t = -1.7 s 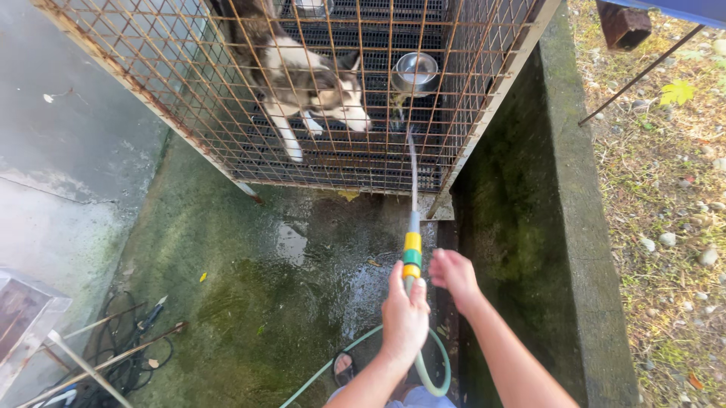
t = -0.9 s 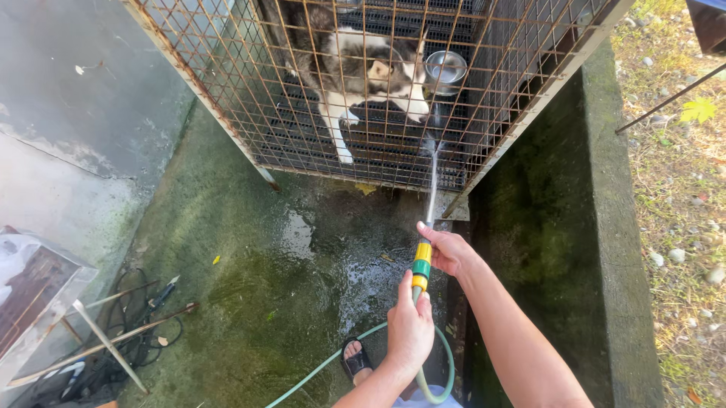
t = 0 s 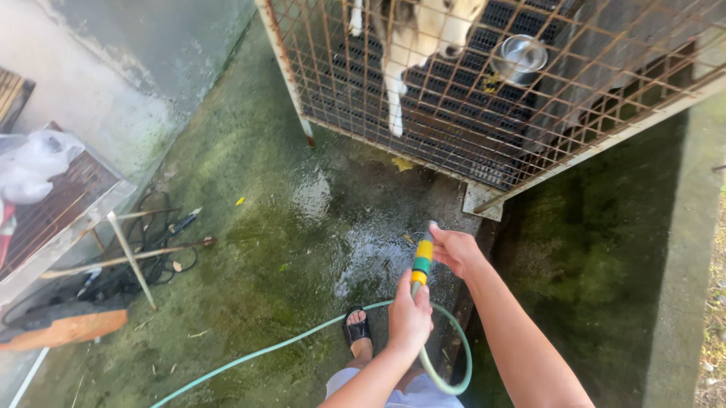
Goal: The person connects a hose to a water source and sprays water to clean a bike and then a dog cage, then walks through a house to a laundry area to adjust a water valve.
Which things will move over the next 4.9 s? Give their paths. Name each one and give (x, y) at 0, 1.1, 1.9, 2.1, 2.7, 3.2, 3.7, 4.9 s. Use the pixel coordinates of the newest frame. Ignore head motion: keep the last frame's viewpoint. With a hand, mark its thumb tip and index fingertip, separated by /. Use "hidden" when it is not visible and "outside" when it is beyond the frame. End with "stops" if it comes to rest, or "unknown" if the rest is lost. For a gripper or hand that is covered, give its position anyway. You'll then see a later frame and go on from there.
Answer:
green garden hose with yellow nozzle: (421, 269) outside stops
left hand: (424, 287)/(407, 267) outside outside outside outside outside outside outside
right hand: (431, 226)/(427, 234) outside outside outside outside outside outside outside

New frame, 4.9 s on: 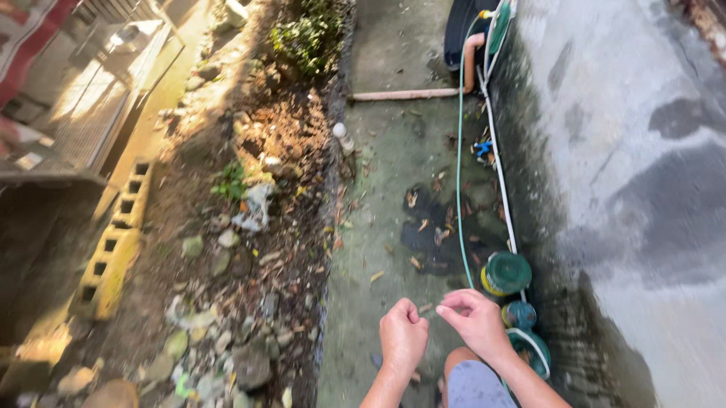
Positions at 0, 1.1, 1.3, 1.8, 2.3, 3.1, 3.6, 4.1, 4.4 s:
left hand: (418, 320)/(411, 323) outside outside outside outside outside outside outside outside
right hand: (443, 309)/(446, 304) outside outside outside outside outside outside outside outside

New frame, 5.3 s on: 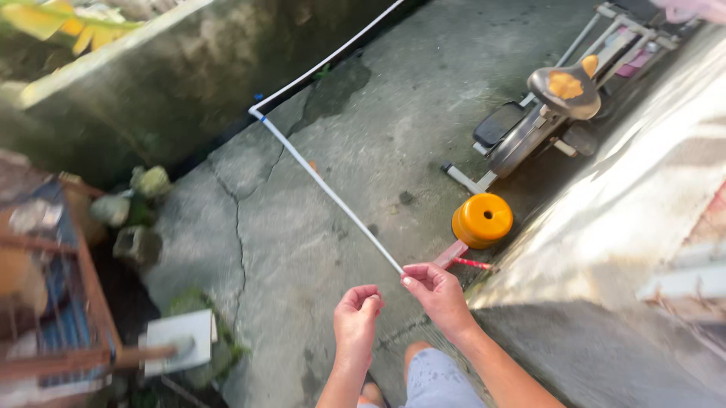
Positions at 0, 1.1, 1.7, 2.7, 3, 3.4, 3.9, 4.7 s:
left hand: (376, 298)/(378, 291) outside outside outside outside outside outside outside
right hand: (409, 280)/(406, 272) outside outside outside outside outside outside outside

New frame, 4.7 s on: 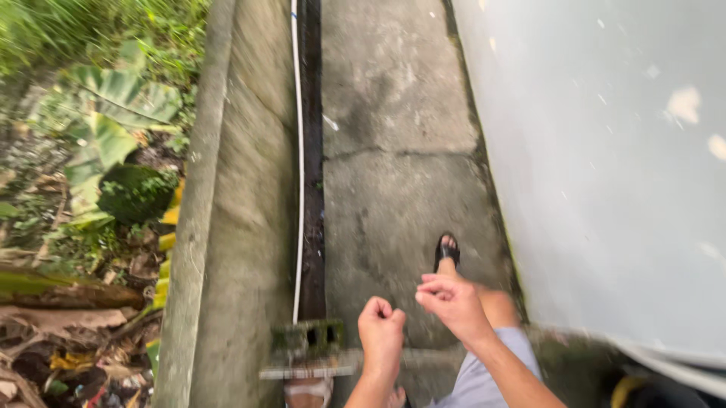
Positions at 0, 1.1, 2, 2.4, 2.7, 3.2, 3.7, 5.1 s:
left hand: (400, 313)/(389, 318) outside outside outside outside outside outside outside
right hand: (420, 299)/(420, 291) outside outside outside outside outside outside outside

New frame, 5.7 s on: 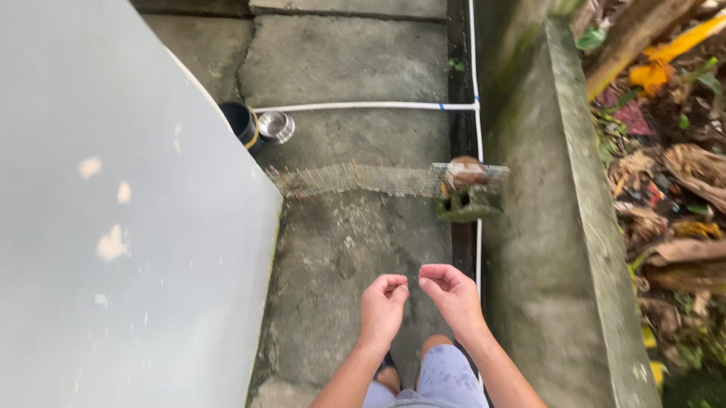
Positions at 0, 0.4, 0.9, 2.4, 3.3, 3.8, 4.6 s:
metal wire mesh door with bolt latch: hidden outside outside outside outside outside (75, 34)
left hand: (404, 286)/(406, 281) (389, 131)/(391, 130) (372, 34)/(375, 37) outside outside outside outside
right hand: (423, 281)/(423, 271) (400, 123)/(399, 119) (378, 36)/(375, 39) outside outside outside outside

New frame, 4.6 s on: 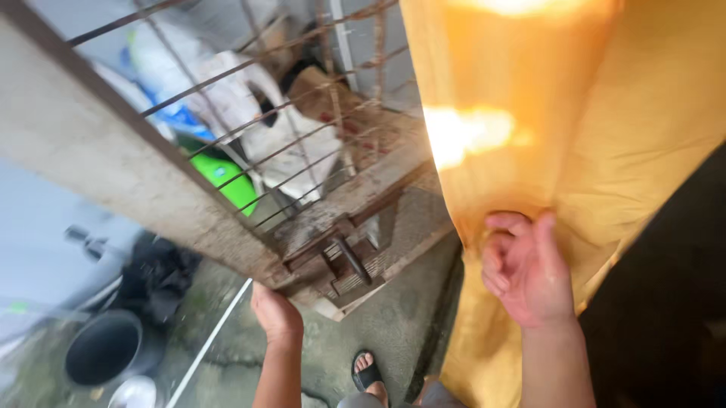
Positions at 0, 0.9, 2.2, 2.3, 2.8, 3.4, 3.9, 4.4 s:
metal wire mesh door with bolt latch: (284, 187) (368, 239) (694, 252) (694, 247) hidden hidden hidden hidden
yellow curtain: (544, 159) (425, 103) outside outside outside outside hidden hidden
left hand: (257, 270)/(268, 256) (395, 300)/(376, 302) (692, 321)/(674, 325) (692, 319)/(671, 320) (669, 407)/outside outside outside outside
right hand: (562, 216)/(498, 217) (477, 155)/(470, 153) outside outside outside outside outside outside

